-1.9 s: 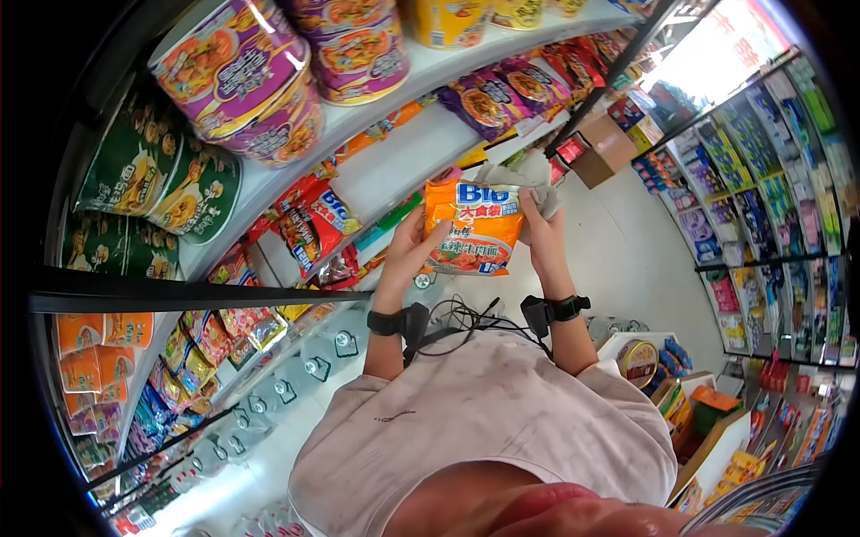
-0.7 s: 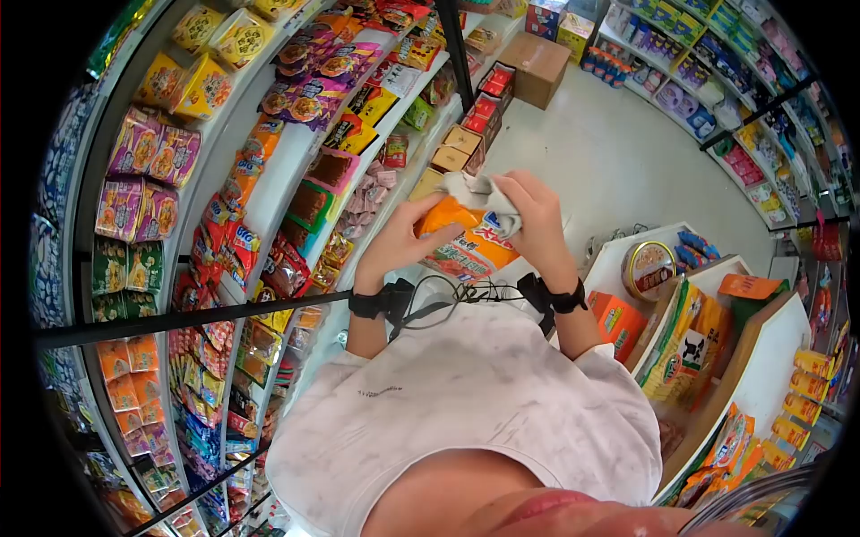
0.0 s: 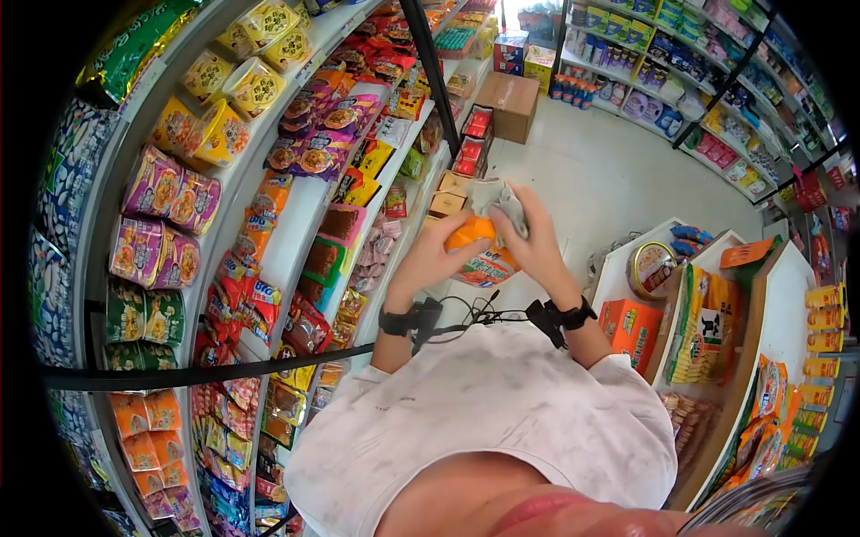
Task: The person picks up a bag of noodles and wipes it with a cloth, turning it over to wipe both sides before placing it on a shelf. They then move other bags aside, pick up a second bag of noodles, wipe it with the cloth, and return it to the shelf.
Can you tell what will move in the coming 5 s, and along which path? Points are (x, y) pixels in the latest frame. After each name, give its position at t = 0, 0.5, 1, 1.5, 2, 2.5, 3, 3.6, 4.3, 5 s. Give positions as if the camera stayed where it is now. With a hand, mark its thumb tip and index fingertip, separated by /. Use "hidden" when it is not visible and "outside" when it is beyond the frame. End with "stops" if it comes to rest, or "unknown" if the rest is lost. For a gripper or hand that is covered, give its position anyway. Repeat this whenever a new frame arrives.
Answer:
orange BIG instant noodle bag: (482, 251) (478, 233) (484, 246) (474, 236) (397, 232) (357, 253) (423, 237) (544, 230) (549, 283) (565, 294)
grey wiping cloth: (497, 205) (529, 195) (543, 192) (555, 191) (441, 208) (399, 244) (474, 256) (542, 302) (605, 264) (650, 250)
left hand: (483, 243)/(474, 215) (463, 236)/(461, 208) (462, 244)/(461, 222) (444, 233)/(445, 210) (363, 225)/(372, 212) (322, 254)/(330, 235) (411, 260)/(402, 231) (509, 288)/(526, 235) (511, 251)/(540, 242) (559, 290)/(554, 259)
right hand: (495, 217)/(499, 186) (530, 196)/(526, 192) (544, 198)/(542, 196) (554, 196)/(552, 185) (432, 232)/(437, 217) (395, 260)/(401, 248) (452, 271)/(460, 260) (531, 316)/(553, 274) (600, 265)/(590, 255) (641, 248)/(641, 232)

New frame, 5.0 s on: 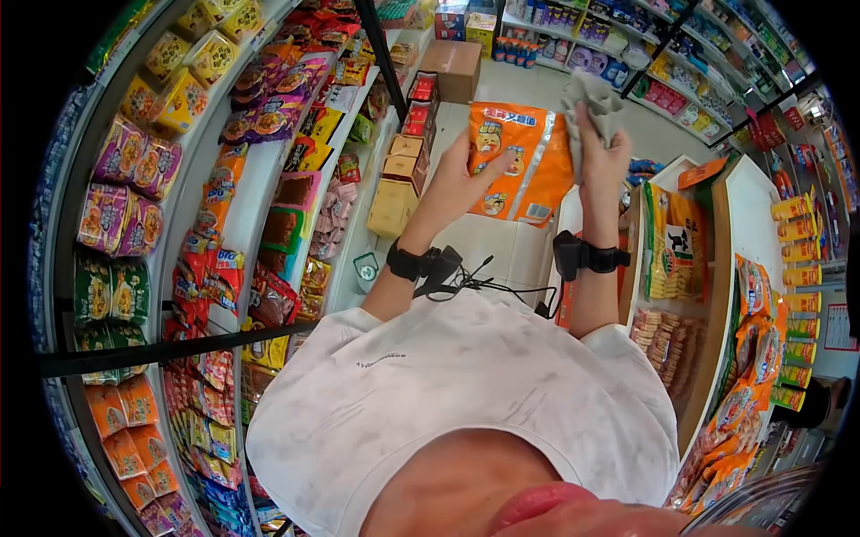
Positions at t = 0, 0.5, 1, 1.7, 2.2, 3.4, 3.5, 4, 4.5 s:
orange BIG instant noodle bag: (519, 164) (506, 198) (493, 169) (464, 129) (464, 122) (540, 120) (568, 119) (560, 138) (611, 158)
grey wiping cloth: (591, 114) (517, 154) (607, 122) (526, 166) (568, 161) (595, 178) (615, 170) (585, 172) (633, 229)
left hand: (511, 157)/(502, 136) (504, 179)/(494, 154) (482, 160)/(475, 146) (436, 115)/(440, 109) (424, 115)/(429, 107) (500, 126)/(507, 124) (507, 133)/(514, 137) (539, 126)/(561, 130) (616, 173)/(614, 155)
right hand: (582, 110)/(580, 103) (528, 166)/(520, 134) (598, 125)/(588, 123) (514, 172)/(511, 165) (575, 158)/(564, 144) (572, 155)/(572, 150) (584, 153)/(592, 147) (576, 173)/(612, 138) (633, 194)/(623, 188)

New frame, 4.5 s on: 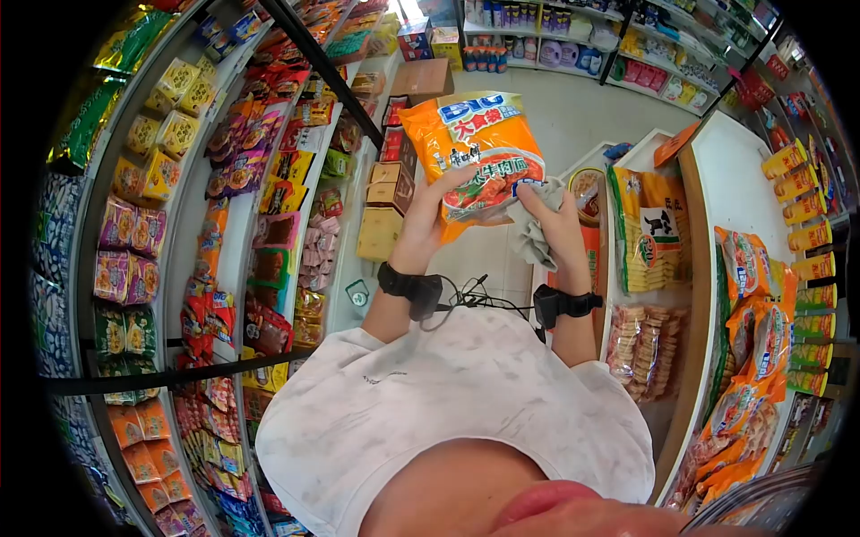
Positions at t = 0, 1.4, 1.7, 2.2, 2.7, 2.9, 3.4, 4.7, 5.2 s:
orange BIG instant noodle bag: (477, 156) (350, 173) (369, 192) (479, 362) (531, 505) (544, 531) outside (557, 448) (569, 413)
grey wiping cloth: (536, 226) (363, 265) (452, 256) (539, 413) outside outside outside (561, 469) (519, 458)
left hand: (460, 174)/(473, 153) (333, 199)/(345, 176) (355, 222)/(372, 190) (433, 363)/(487, 333) (505, 480)/(541, 474) (515, 522)/(557, 512) (508, 534)/(536, 536) (568, 438)/(584, 448) (579, 370)/(591, 391)
right hand: (522, 187)/(520, 183) (361, 220)/(377, 209) (469, 256)/(471, 233) (523, 405)/(535, 380) outside outside outside (546, 461)/(579, 466) (529, 469)/(550, 463)

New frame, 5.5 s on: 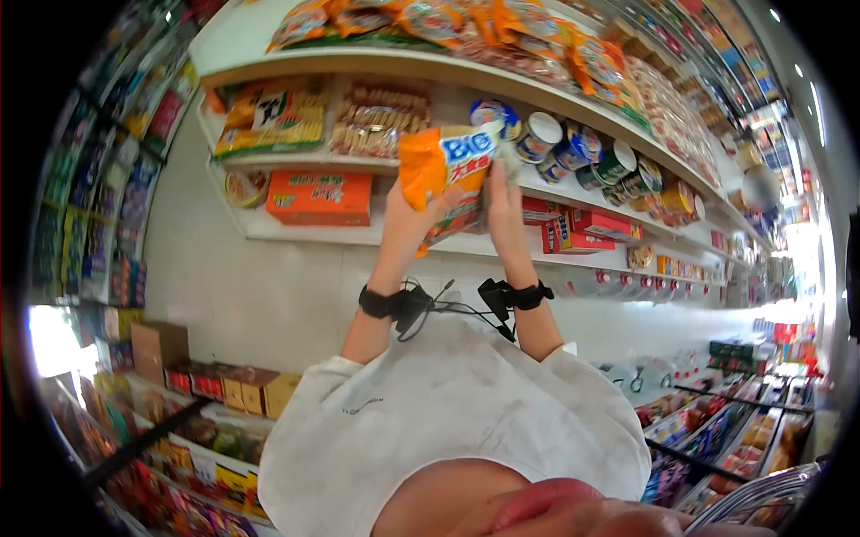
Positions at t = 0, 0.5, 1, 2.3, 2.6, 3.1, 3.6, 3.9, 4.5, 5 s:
orange BIG instant noodle bag: (450, 177) (564, 178) (619, 180) (582, 152) (567, 133) (564, 115) (608, 103) (626, 102) (624, 85) (606, 69)
grey wiping cloth: (504, 164) (593, 218) (619, 227) hidden (613, 132) (588, 165) (613, 153) (625, 147) (624, 132) (623, 119)
left hand: (434, 176)/(439, 169) (555, 160)/(548, 153) (611, 176)/(597, 166) (580, 131)/(575, 129) (559, 121)/(555, 115) (565, 93)/(557, 90) (588, 76)/(576, 67) (581, 45)/(581, 18) (615, 94)/(592, 69) (600, 78)/(576, 52)
right hand: (502, 162)/(486, 161) (577, 207)/(570, 205) (628, 208)/(616, 192) (608, 154)/(592, 145) (595, 129)/(596, 122) (576, 136)/(573, 136) (613, 122)/(605, 117) (643, 118)/(630, 112) (623, 103)/(614, 96) (617, 105)/(612, 100)

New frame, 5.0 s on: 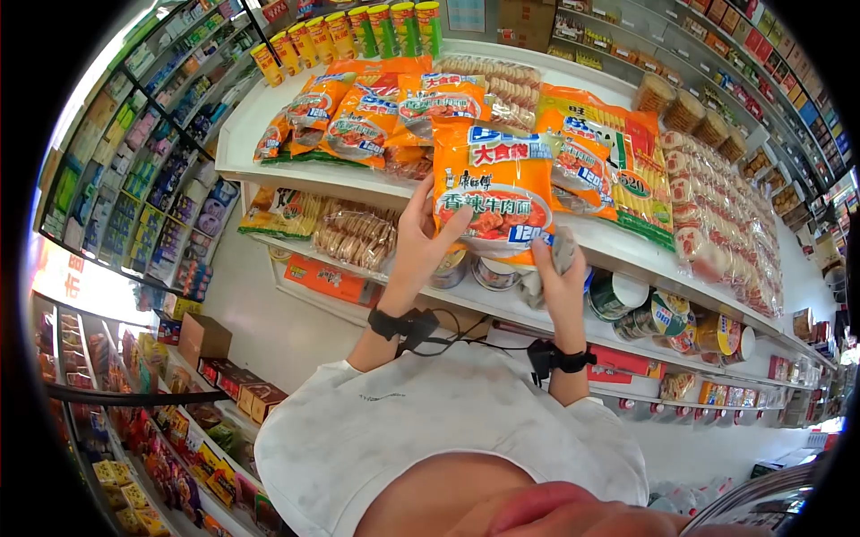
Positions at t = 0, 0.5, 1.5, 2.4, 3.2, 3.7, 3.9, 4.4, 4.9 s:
orange BIG instant noodle bag: (494, 189) (500, 265) (440, 167) (427, 102) (421, 100) (443, 98) (422, 95) (422, 95) hidden
grey wiping cloth: (552, 262) (582, 253) (513, 219) (484, 105) (449, 172) (468, 200) (478, 190) (344, 350) (245, 458)
left hand: (469, 212)/(448, 172) (468, 288)/(470, 230) (414, 193)/(377, 150) (425, 134)/(396, 92) (415, 122)/(402, 99) (418, 129)/(392, 102) (381, 177)/(355, 156) (331, 372)/(330, 358) (245, 470)/(241, 463)
right hand: (537, 242)/(545, 228) (567, 244)/(577, 234) (464, 222)/(492, 187) (475, 114)/(489, 75) (443, 184)/(436, 157) (469, 216)/(461, 184) (480, 207)/(477, 175) (340, 324)/(331, 326) (250, 455)/(247, 446)

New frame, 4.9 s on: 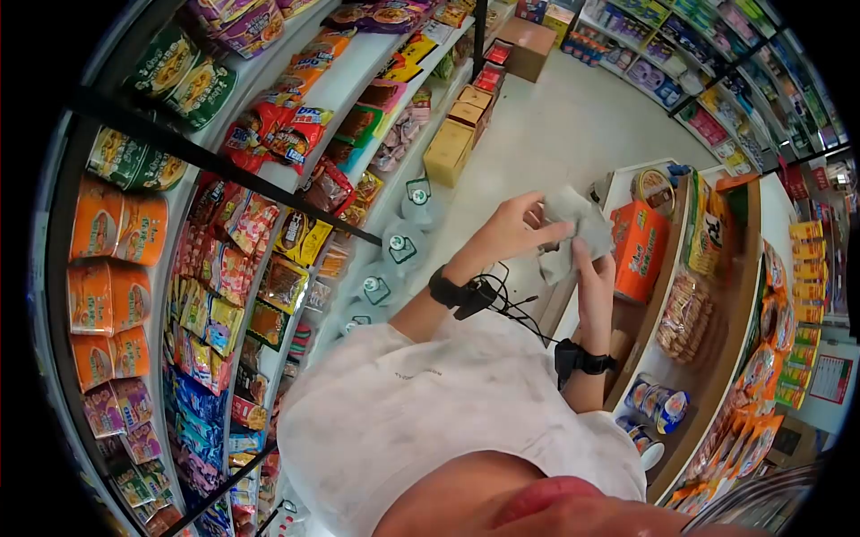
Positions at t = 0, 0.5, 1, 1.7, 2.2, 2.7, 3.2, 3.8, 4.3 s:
grey wiping cloth: (572, 228) (569, 141) (623, 99) (543, 55) (468, 37) (468, 21) (436, 25) (384, 37) (348, 47)
left hand: (563, 228)/(561, 213) (547, 141)/(543, 123) (617, 111)/(599, 84) (513, 75)/(503, 74) (453, 49)/(446, 46) (451, 19)/(443, 21) (400, 27)/(421, 29) (349, 64)/(350, 62) (314, 61)/(320, 61)
right hand: (581, 243)/(580, 228) (602, 135)/(579, 133) (648, 102)/(636, 99) (560, 46)/(555, 48) (465, 44)/(463, 45) (473, 13)/(464, 18) (438, 22)/(427, 18) (382, 33)/(377, 36) (356, 50)/(344, 44)

